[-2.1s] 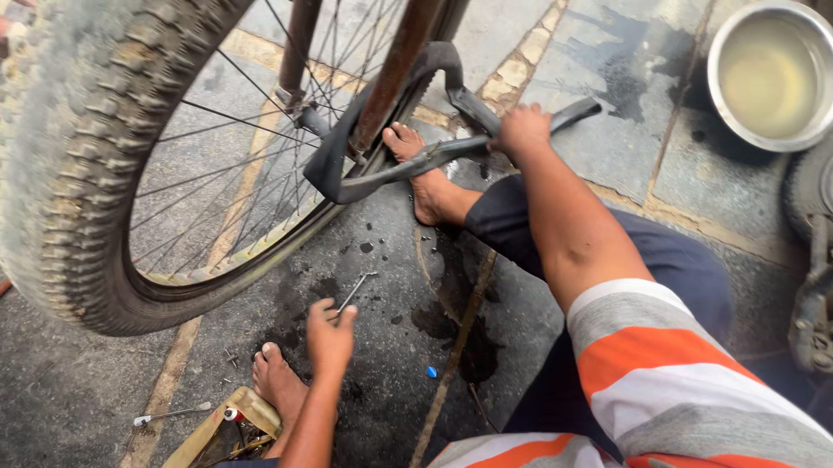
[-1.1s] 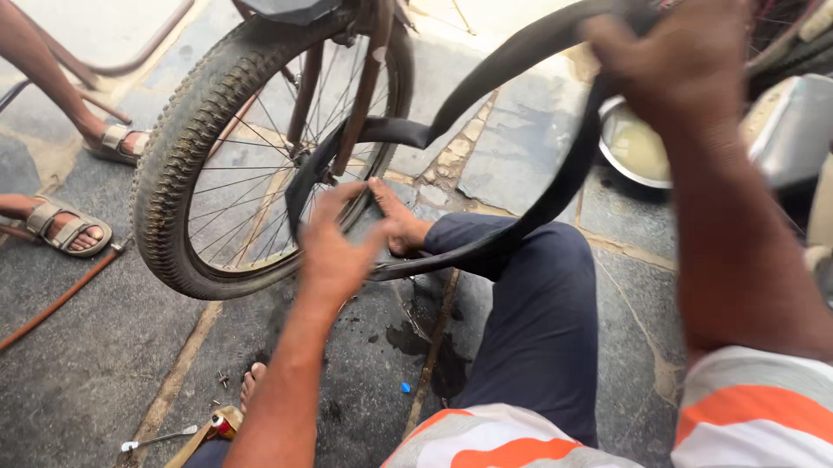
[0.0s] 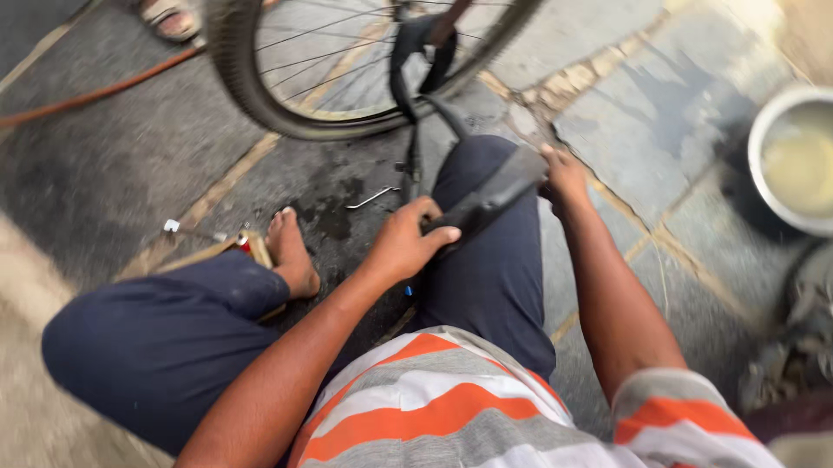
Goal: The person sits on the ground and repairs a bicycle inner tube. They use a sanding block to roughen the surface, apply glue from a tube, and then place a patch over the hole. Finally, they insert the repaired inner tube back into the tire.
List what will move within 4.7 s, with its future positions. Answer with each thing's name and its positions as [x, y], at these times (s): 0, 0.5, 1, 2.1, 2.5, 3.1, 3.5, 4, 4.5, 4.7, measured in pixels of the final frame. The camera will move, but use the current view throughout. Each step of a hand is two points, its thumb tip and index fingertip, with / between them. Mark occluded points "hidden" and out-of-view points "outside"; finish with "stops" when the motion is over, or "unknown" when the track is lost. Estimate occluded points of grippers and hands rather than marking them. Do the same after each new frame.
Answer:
black rubber inner tube: [475, 195] [457, 200] stops
sandpaper-wrapped wooden sanding block: hidden [223, 308] [223, 308] [71, 314] [209, 204] [356, 237] [349, 239] [303, 244] [530, 254] [593, 257]
yellow plastic tool box: [234, 260] [234, 260] [234, 260] [234, 260] [234, 260] [202, 309] [308, 279] stops
small black foil-edged tire patch: hidden hidden hidden hidden hidden hidden hidden [214, 276] [188, 292] [188, 292]
left hand: [457, 232]/[437, 223] [252, 228]/[228, 217] [331, 329]/[329, 328] [99, 322]/[60, 314] [193, 285]/[163, 266] [281, 307]/[277, 313] [267, 302]/[262, 312] [231, 275]/[230, 272] [116, 261]/[132, 258] [284, 245]/[290, 238]
right hand: [539, 140]/[527, 154] [596, 219]/[614, 210] unknown

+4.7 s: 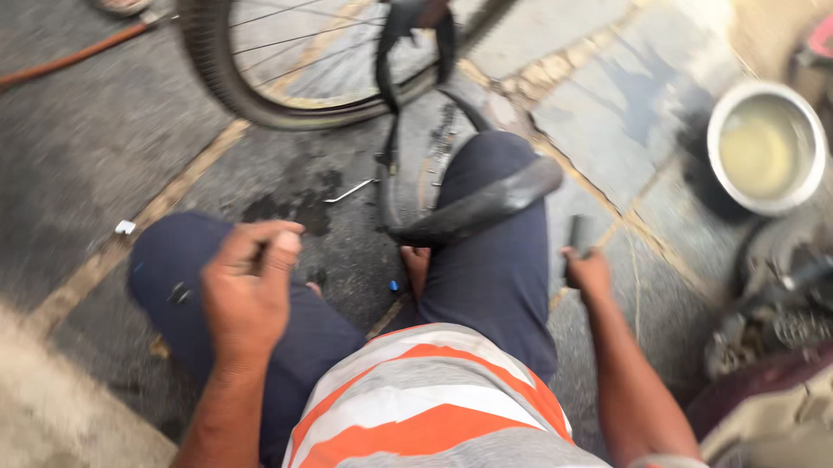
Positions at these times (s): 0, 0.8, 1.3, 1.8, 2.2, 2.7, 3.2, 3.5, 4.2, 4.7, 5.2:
black rubber inner tube: [456, 208] [502, 177] [504, 182] [511, 181] [512, 181] [520, 191] [523, 183] [527, 185] [497, 219] stops
sandpaper-wrapped wooden sanding block: [578, 241] [573, 302] hidden hidden hidden hidden hidden hidden hidden hidden hidden
tiny thin wooden stick: hidden [495, 212] [505, 195] [518, 201] [530, 207] [547, 215] [544, 206] [593, 198] [545, 161] hidden hidden
left hand: [289, 238]/[294, 231] [490, 241]/[496, 230] [500, 243]/[501, 203] [498, 249]/[507, 211] [500, 246]/[508, 214] [509, 251]/[516, 212] [509, 247]/[519, 192] [509, 248]/[514, 186] [538, 161]/[531, 156] [200, 259]/[198, 257] [114, 247]/[105, 242]
right hand: [565, 246]/[580, 262] [526, 79]/[522, 93] [666, 243]/[627, 176] [631, 109]/[659, 76] [538, 225]/[554, 201] [571, 220]/[570, 217] [546, 209]/[560, 199] [608, 193]/[602, 193] [566, 156]/[550, 149] [589, 151]/[581, 143] [592, 150]/[583, 144]

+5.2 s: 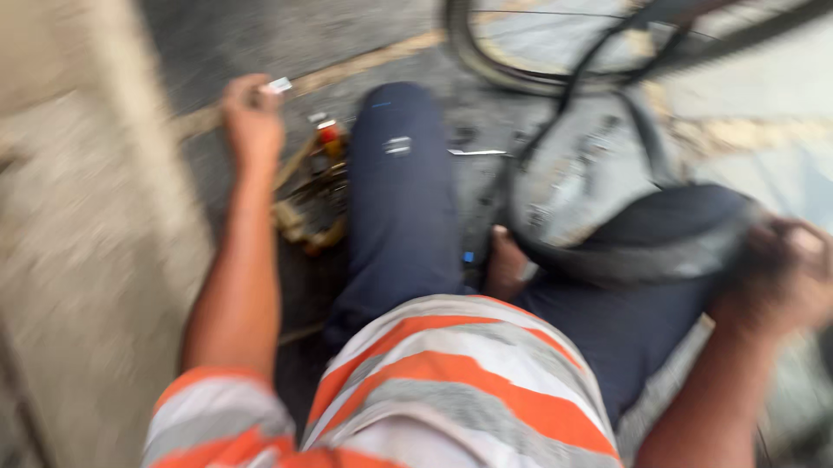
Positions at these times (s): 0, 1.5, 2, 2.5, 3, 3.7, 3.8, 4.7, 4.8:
black rubber inner tube: [625, 254] [718, 245] [680, 164] [715, 247] [718, 235] [558, 160] [564, 132] [625, 186] [633, 178]
sandpaper-wrapped wooden sanding block: hidden outside outside outside [799, 177] hidden hidden hidden hidden
left hand: [278, 93]/[272, 85] [671, 279]/[691, 260] [688, 295]/[713, 284] [661, 275]/[683, 262] [662, 279]/[682, 260] [655, 245]/[663, 215] [655, 240]/[668, 209] [612, 216]/[620, 185] [613, 214]/[621, 183]
right hand: [777, 234]/[765, 223] outside unknown

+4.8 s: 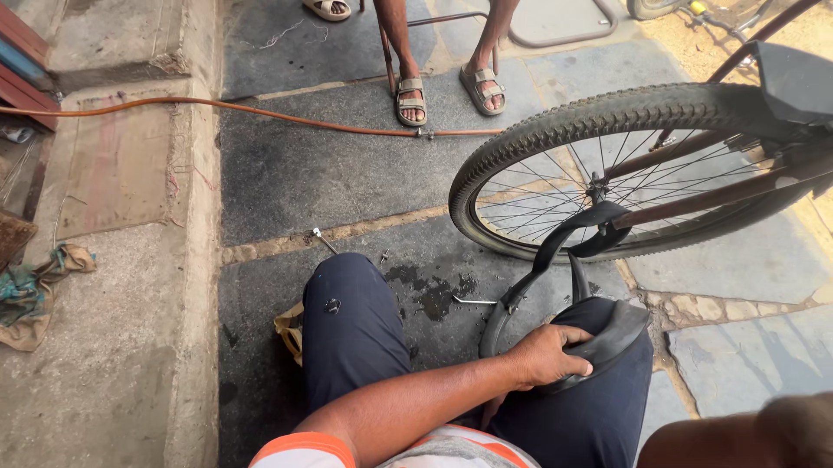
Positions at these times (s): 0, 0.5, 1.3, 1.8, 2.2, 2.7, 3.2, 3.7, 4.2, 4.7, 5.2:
black rubber inner tube: [603, 341] [575, 331] [591, 336] [626, 361] [613, 374] [624, 374] [636, 373] [652, 379] [641, 379] [650, 375] [645, 372]
sandpaper-wrapped wooden sanding block: outside [788, 177] [714, 400] [662, 420] [645, 408] [660, 400] [681, 388] [722, 386] [747, 388] [759, 397] [758, 403]
left hand: [589, 371]/[594, 344] [571, 358]/[575, 329] [566, 373]/[575, 350] [594, 394]/[608, 378] [604, 404]/[620, 395] [611, 407]/[629, 398] [621, 410]/[638, 398] [615, 410]/[638, 398] [613, 407]/[631, 386] [626, 401]/[648, 375] [617, 400]/[637, 380]
right hand: outside/[790, 393] [790, 259]/[735, 160] [724, 396]/[714, 362] [671, 404]/[735, 391] [646, 394]/[712, 387] [658, 391]/[723, 376] [699, 377]/[764, 369] [745, 379]/[809, 382] [756, 373]/[824, 377] [765, 394]/[823, 384] [790, 403]/[823, 379]

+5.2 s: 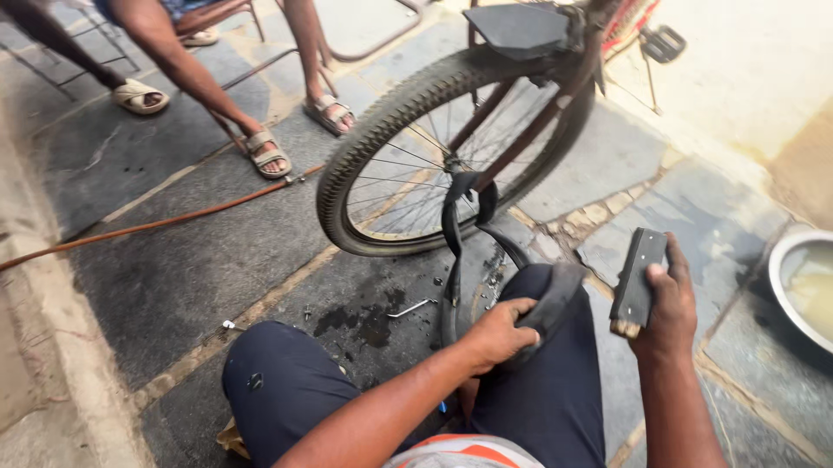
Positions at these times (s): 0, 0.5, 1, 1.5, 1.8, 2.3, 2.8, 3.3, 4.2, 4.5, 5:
sandpaper-wrapped wooden sanding block: [638, 281] [631, 331] [640, 316] [624, 334] [607, 293] [633, 292] [635, 296] [620, 311] [628, 292] [572, 301] [593, 280]
left hand: [540, 339]/[549, 311] [537, 346]/[545, 329] [540, 352]/[548, 342] [541, 352]/[552, 339] [543, 352]/[556, 338] [545, 348]/[559, 334] [539, 345]/[552, 334] [531, 347]/[546, 331] [530, 346]/[548, 319] stops
right hand: [654, 270]/[668, 238] [617, 336]/[676, 307] [631, 298]/[698, 275] [614, 317]/[680, 290] [608, 289]/[656, 264] [622, 289]/[671, 269] [629, 286]/[687, 264] [617, 293]/[674, 266] [627, 284]/[677, 263] [570, 295]/[610, 261] [596, 267]/[641, 238]

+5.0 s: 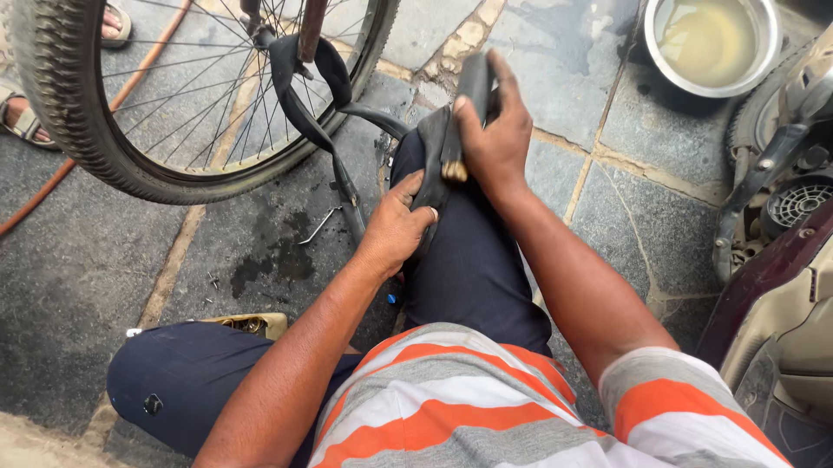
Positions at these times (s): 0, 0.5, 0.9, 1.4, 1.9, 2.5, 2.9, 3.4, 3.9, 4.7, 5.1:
sandpaper-wrapped wooden sanding block: [466, 117] [470, 116] [453, 138] [461, 131] [471, 111] [476, 165] [501, 116] [494, 140] [476, 181] [481, 106] [459, 126]
left hand: [433, 218]/[443, 174] [434, 210]/[432, 164] [432, 214]/[435, 168] [433, 210]/[436, 178] [433, 210]/[443, 177] [427, 214]/[436, 174] [427, 213]/[434, 172] [427, 212]/[439, 180] [431, 210]/[436, 195] [434, 208]/[440, 188] [434, 210]/[434, 178]
right hand: [463, 101]/[501, 42] [473, 105]/[514, 58] [451, 131]/[480, 69] [456, 118]/[490, 61] [470, 97]/[506, 47] [461, 148]/[506, 88] [489, 108]/[531, 58] [487, 121]/[530, 64] [467, 170]/[502, 109] [476, 98]/[513, 53] [457, 112]/[488, 59]

